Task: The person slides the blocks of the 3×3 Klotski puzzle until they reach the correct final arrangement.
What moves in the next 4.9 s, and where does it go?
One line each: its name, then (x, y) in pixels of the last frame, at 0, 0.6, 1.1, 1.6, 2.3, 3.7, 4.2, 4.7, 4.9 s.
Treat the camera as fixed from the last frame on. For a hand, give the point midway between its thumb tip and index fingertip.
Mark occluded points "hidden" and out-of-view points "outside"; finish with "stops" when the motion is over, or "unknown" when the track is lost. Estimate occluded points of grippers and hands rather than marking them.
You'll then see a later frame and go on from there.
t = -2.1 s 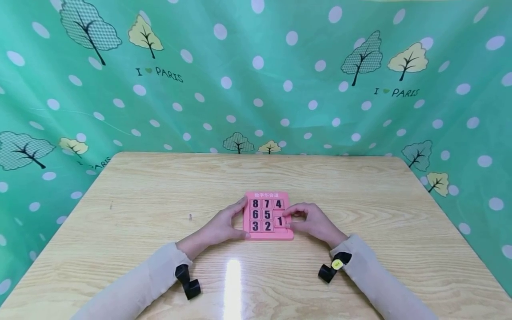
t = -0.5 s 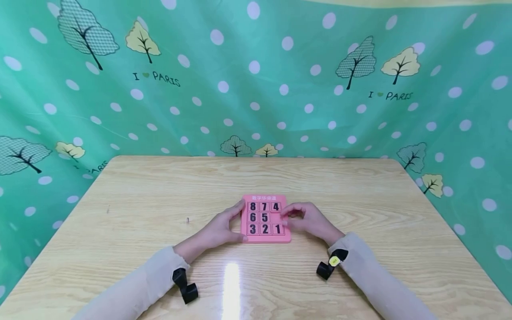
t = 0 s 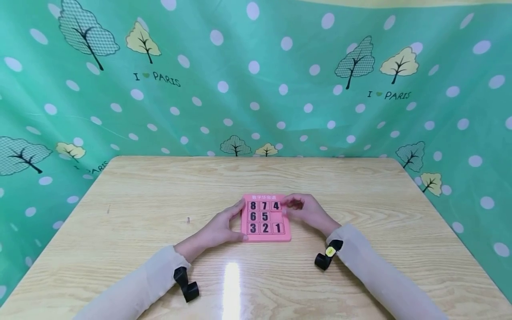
pink number 4 tile: (276, 206) (276, 206) (276, 206) (276, 209) (276, 213) (276, 218) stops
right hand: (279, 209) (278, 206) (279, 207) (279, 209) (278, 214) (271, 209) (261, 205) (256, 206) (256, 206)

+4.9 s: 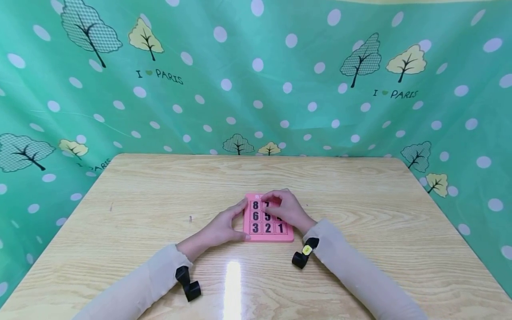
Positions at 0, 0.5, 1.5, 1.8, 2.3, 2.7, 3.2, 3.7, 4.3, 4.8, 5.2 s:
pink number 7 tile: (267, 205) (267, 205) (267, 204) (268, 204) (270, 205) (273, 205) (278, 205) (279, 205) hidden hidden hidden
right hand: (258, 205) (258, 205) (258, 205) (258, 205) (261, 205) (265, 206) (270, 206) (269, 205) (254, 204) (248, 204) (246, 204)

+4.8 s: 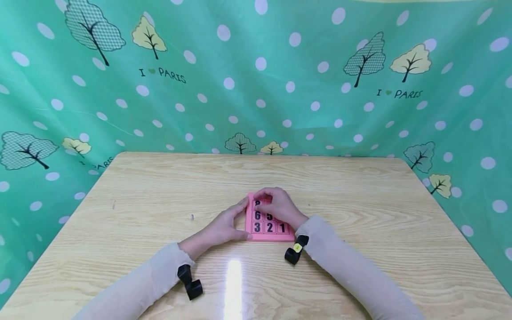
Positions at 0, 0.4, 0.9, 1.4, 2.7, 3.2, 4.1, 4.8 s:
pink number 8 tile: (258, 204) (257, 204) (258, 204) (262, 203) (269, 204) stops
right hand: (250, 204) (248, 203) (249, 204) (253, 205) (259, 206) (260, 213) stops

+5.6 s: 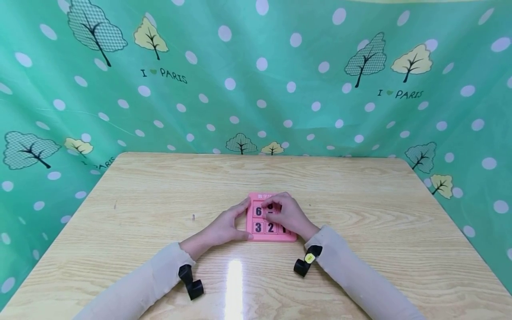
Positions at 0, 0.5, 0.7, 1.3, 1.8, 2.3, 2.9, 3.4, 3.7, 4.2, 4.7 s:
right hand: (259, 213) (260, 208) (260, 207) (260, 205) (264, 209) (264, 220) (261, 228) (260, 229) (260, 230) (260, 230) (259, 225)

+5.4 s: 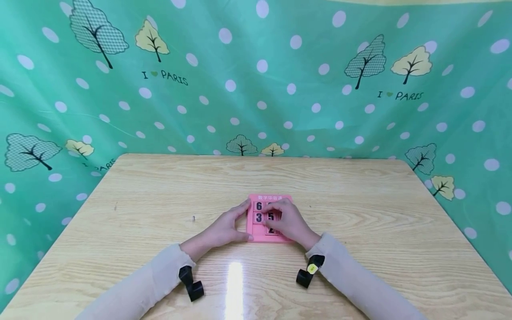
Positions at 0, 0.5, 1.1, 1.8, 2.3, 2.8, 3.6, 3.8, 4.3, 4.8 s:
pink number 2 tile: (271, 230) (271, 230) (271, 230) (271, 230) (271, 230) (272, 229) (271, 229) (270, 229) (267, 230) (261, 229)
right hand: (259, 219) (259, 217) (266, 219) (279, 232) (278, 235) (276, 232) (276, 232) (274, 232) (270, 232) (265, 232)

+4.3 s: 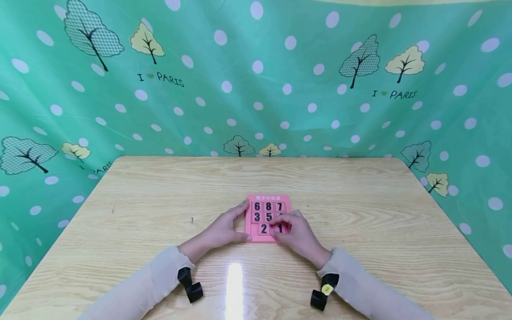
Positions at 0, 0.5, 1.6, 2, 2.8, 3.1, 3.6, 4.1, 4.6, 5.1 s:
pink number 1 tile: (281, 229) (281, 229) (281, 229) (281, 229) (279, 229) (278, 229) (274, 229) (270, 229) stops
right hand: (268, 232) (262, 232) (267, 230) (278, 229) (283, 231) (282, 231) (277, 231) (273, 231) (272, 231) (281, 219)

